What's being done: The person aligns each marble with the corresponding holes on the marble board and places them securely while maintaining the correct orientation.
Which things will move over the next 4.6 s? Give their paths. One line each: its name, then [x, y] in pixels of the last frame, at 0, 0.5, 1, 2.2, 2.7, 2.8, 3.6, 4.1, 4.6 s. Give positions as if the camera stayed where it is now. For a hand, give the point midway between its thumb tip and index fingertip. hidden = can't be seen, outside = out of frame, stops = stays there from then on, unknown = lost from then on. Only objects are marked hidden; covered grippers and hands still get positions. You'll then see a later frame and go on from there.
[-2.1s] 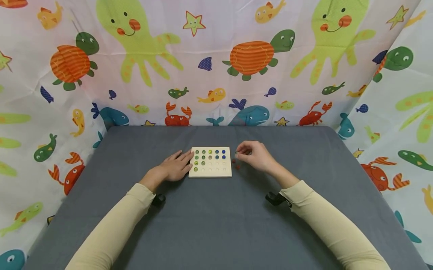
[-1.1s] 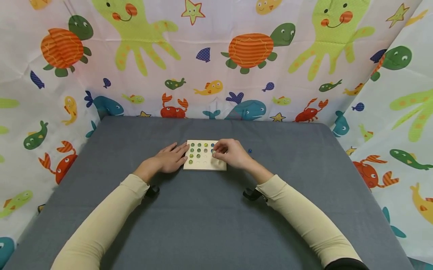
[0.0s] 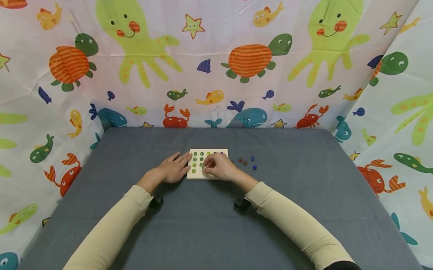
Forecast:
right hand: [205, 168] [204, 169] [203, 169] [203, 170] [214, 170] [218, 170] [249, 156] [255, 154] [254, 155]

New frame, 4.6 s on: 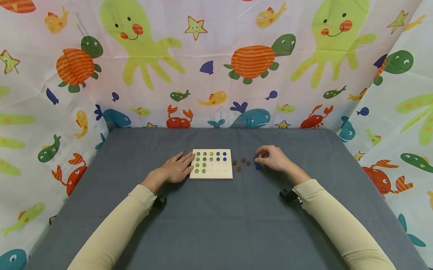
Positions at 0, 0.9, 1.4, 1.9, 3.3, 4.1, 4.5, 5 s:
blue glass marble: [256, 157] [254, 160] [255, 160] [255, 158] [258, 157] [253, 156] [250, 156] [245, 156]
right hand: [257, 157] [256, 159] [256, 159] [257, 157] [258, 156] [253, 157] [250, 157] [245, 157]

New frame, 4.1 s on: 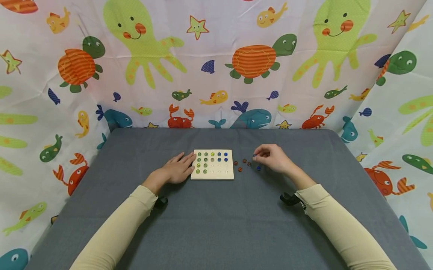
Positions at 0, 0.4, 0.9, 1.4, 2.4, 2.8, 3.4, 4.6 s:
blue glass marble: [254, 157] [251, 157] [246, 156] [241, 156] [234, 157] [231, 158] [226, 158] [214, 164]
right hand: [254, 157] [251, 157] [246, 157] [241, 157] [235, 158] [231, 158] [227, 160] [215, 165]

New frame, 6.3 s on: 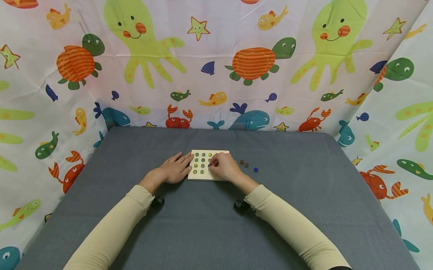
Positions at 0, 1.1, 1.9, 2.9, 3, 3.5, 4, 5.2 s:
right hand: [211, 165] [225, 164] [253, 156] [257, 166] stops

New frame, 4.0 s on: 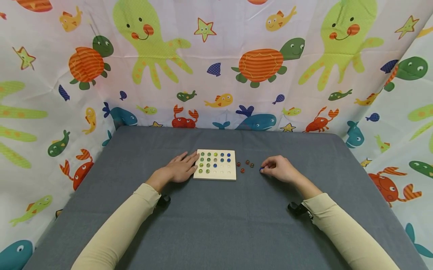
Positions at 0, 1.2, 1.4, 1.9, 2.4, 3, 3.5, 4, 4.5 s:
blue glass marble: [262, 170] [263, 167] [263, 167] [262, 165] [257, 163] [249, 158] [242, 158] [234, 160] [225, 163]
right hand: [263, 169] [263, 167] [264, 167] [262, 165] [257, 163] [249, 159] [242, 159] [234, 161] [226, 164]

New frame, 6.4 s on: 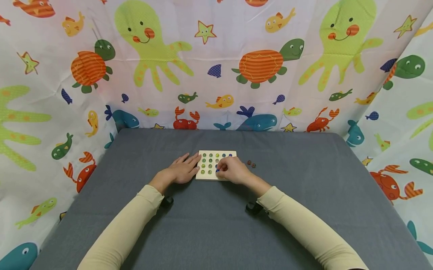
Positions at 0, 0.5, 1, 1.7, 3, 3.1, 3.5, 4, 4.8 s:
right hand: [218, 173] [218, 173] [228, 173] [248, 167] [255, 164] stops

